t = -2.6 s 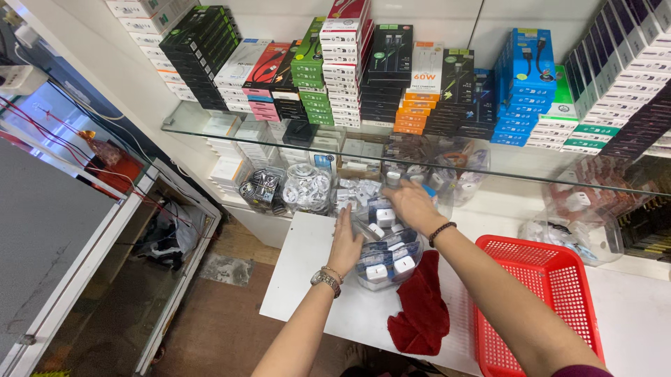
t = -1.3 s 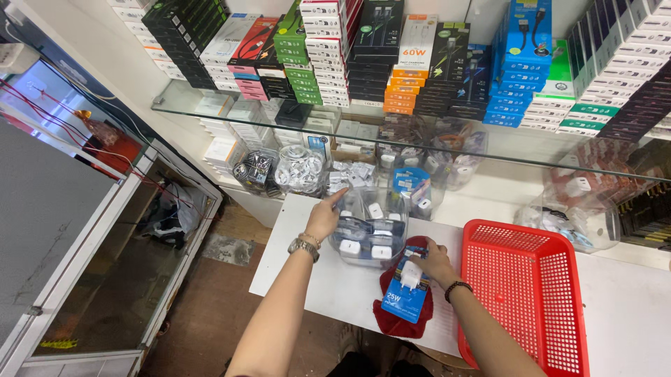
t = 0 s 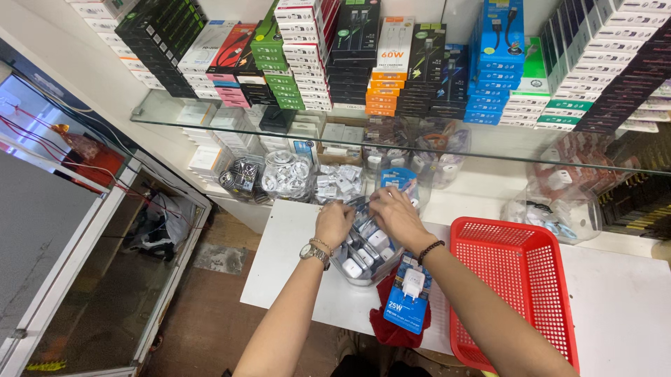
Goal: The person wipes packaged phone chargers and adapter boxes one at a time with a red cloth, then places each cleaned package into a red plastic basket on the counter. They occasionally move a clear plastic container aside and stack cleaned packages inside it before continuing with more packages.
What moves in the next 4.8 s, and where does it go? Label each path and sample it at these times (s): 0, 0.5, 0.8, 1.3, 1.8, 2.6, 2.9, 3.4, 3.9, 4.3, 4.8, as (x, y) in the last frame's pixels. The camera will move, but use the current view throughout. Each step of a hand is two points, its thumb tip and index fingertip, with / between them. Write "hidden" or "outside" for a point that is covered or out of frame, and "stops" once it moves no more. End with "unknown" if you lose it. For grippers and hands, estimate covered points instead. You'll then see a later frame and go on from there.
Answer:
clear plastic tub of blue charger packs: (367, 247) (362, 245) (359, 243) (357, 242) (356, 244) (355, 242) (355, 249) (351, 251) (357, 247) (347, 245) (344, 245)
blue charger pack: hidden hidden hidden (380, 225) (383, 222) (398, 192) (382, 204) (376, 259) hidden hidden hidden
left hand: (356, 211)/(355, 211) (360, 220)/(359, 207) (366, 250)/(370, 245) (355, 244)/(362, 246) (361, 214)/(361, 213) (370, 249)/(370, 234) (359, 259)/(358, 258) (352, 260)/(354, 249) (331, 228)/(321, 208) (337, 220)/(311, 201) (351, 226)/(352, 210)
right hand: (375, 218)/(372, 213) (376, 246)/(379, 241) (398, 262)/(392, 258) (393, 220)/(391, 219) (393, 214)/(397, 209) (414, 167)/(407, 158) (391, 179)/(385, 169) (378, 253)/(364, 247) (362, 256)/(366, 254) (367, 217)/(368, 208) (407, 267)/(410, 259)

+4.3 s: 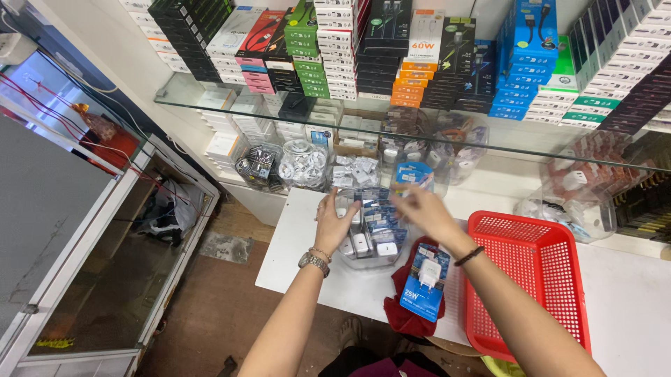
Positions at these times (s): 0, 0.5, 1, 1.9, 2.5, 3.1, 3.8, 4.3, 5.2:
clear plastic tub of blue charger packs: (369, 230) (368, 228) (367, 229) (367, 231) (369, 229) (373, 232) (367, 231) (367, 231) (471, 220)
blue 25W charger pack: (426, 282) (426, 282) (427, 285) (420, 181) (385, 199) (378, 215) hidden hidden hidden
left hand: (360, 205)/(334, 187) (377, 210)/(379, 195) (377, 201)/(379, 198) (380, 231)/(384, 225) (377, 228)/(389, 220) (354, 206)/(347, 187) (316, 198)/(324, 185) (337, 211)/(330, 196) (452, 182)/(452, 172)
right hand: (395, 201)/(394, 194) (426, 255)/(427, 249) (431, 251)/(440, 239) (451, 155)/(450, 149) (394, 186)/(393, 178) (384, 199)/(380, 183) (338, 215)/(350, 183) (366, 199)/(372, 179) (531, 231)/(527, 214)

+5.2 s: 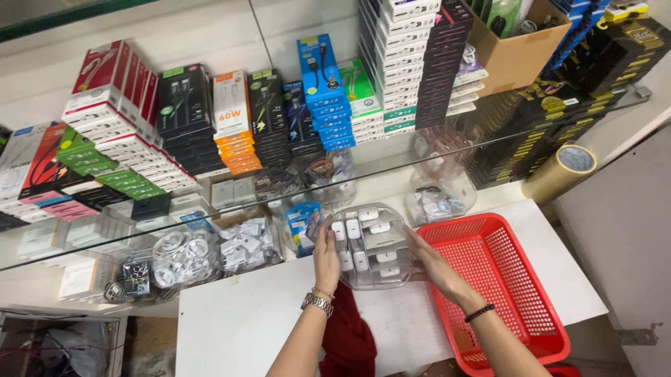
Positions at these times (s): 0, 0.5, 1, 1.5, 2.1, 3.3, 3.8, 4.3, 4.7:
clear plastic tub of blue charger packs: (372, 247) (383, 206) (386, 178) (386, 166) stops
clear plastic tub of white adapters: (440, 199) (440, 199) (440, 199) (440, 199) (421, 205) (363, 216) stops
clear plastic tub for red charger packs: (442, 150) (442, 150) (442, 150) (442, 150) (442, 150) (448, 150) (441, 160) (424, 180) (391, 204)
left hand: (330, 231)/(330, 218) (359, 205)/(348, 197) (375, 188)/(361, 164) (376, 170)/(359, 170) (401, 205)/(398, 193) (452, 161)/(447, 157) (427, 156)/(417, 155) (392, 184)/(399, 177) (356, 229)/(369, 212)
right hand: (415, 249)/(408, 229) (419, 208)/(416, 188) (414, 176)/(414, 171) (423, 159)/(427, 143) (448, 185)/(447, 178) (460, 140)/(458, 148) (465, 154)/(465, 145) (468, 192)/(466, 154) (432, 233)/(419, 194)

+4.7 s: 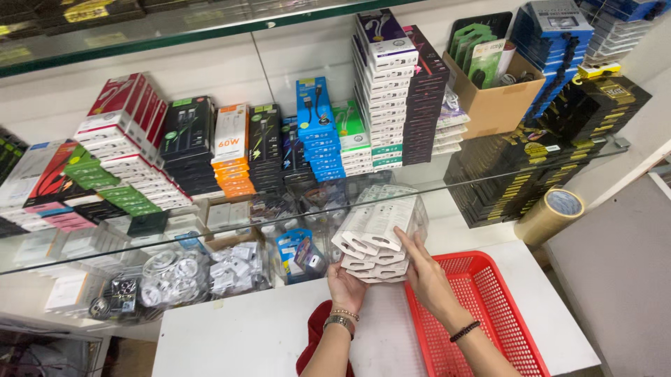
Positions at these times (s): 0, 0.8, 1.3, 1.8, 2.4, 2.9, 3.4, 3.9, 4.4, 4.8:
clear plastic tub for red charger packs: (380, 236) (340, 354) (329, 370) (370, 368) (387, 348) (395, 344) (398, 357) (397, 350) (393, 362) (395, 355)
pair of orange 30W charger packs: hidden hidden hidden (377, 336) (458, 305) outside stops
orange 30W charger pack: hidden hidden hidden hidden hidden hidden (443, 323) outside outside hidden
red 20W charger pack: hidden hidden hidden hidden hidden hidden hidden hidden outside (494, 343)
left hand: (340, 259)/(355, 242) (308, 359)/(308, 324) (346, 352)/(332, 313) (373, 351)/(321, 293) (392, 358)/(358, 299) (394, 359)/(373, 300) (390, 365)/(372, 307) (384, 351)/(360, 311) (384, 364)/(324, 318) (371, 360)/(362, 332)
right hand: (411, 267)/(400, 227) (371, 344)/(380, 301) (355, 343)/(348, 319) (366, 323)/(359, 316) (452, 244)/(446, 235) (429, 283)/(424, 264) (445, 260)/(437, 250) (434, 298)/(429, 282) (399, 308)/(392, 301) (471, 264)/(460, 254)

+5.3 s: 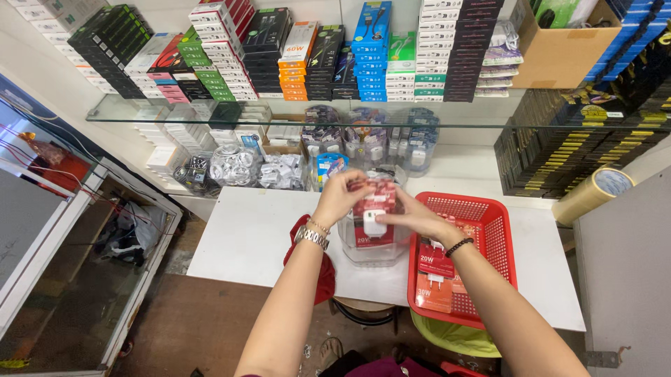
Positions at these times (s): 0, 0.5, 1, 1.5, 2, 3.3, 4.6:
clear plastic tub for red charger packs: (372, 232) (372, 232) (369, 233) (366, 224) (366, 223) (377, 224) (270, 183)
bunch of red charger packs: (374, 215) (464, 220) (459, 263) (459, 263) (459, 263) hidden hidden
red and orange charger packs: (380, 208) (376, 214) (373, 219) (376, 177) (466, 245) (471, 273) hidden
red 20W charger pack: hidden hidden hidden (365, 226) (368, 230) (442, 170) (456, 243)
left hand: (372, 190)/(367, 187) (409, 169)/(401, 153) (355, 222)/(356, 218) (360, 241)/(363, 222) (380, 241)/(371, 224) (413, 153)/(420, 150) (239, 183)/(233, 158)
right hand: (375, 217)/(376, 185) (454, 215)/(474, 190) (375, 239)/(367, 201) (406, 171)/(407, 168) (454, 207)/(460, 213) (455, 174)/(456, 153) (292, 273)/(288, 237)

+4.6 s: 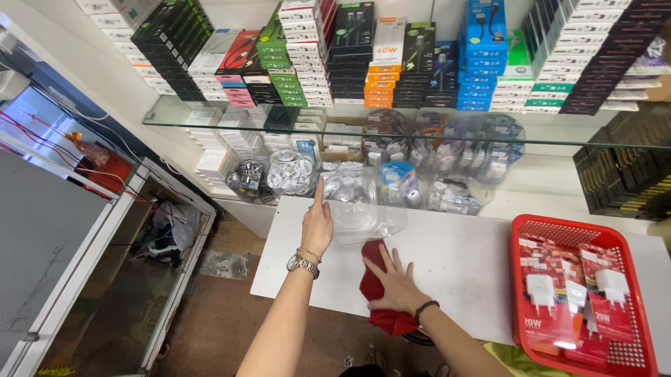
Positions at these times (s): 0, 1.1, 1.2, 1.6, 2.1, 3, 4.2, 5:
clear plastic tub for red charger packs: (361, 205) (408, 244) (410, 242) (414, 242) (423, 237) (385, 226) (369, 229) (369, 229)
red cloth: (386, 288) (397, 242) (396, 238) (394, 244) (411, 233) (470, 234) (470, 260) (488, 225)
red 20W charger pack: (608, 291) (608, 291) (608, 291) (608, 291) (608, 291) (608, 291) (564, 263) (435, 204)
left hand: (327, 204)/(319, 176) (368, 241)/(384, 206) (373, 241)/(390, 204) (384, 234)/(400, 203) (384, 235)/(404, 200) (360, 211)/(350, 201) (542, 242)/(520, 225) (417, 195)/(422, 189)
right hand: (377, 304)/(369, 262) (401, 228)/(401, 211) (392, 230)/(406, 201) (382, 231)/(394, 210) (400, 234)/(410, 209) (468, 240)/(485, 215) (568, 235)/(565, 238) (476, 236)/(487, 212)

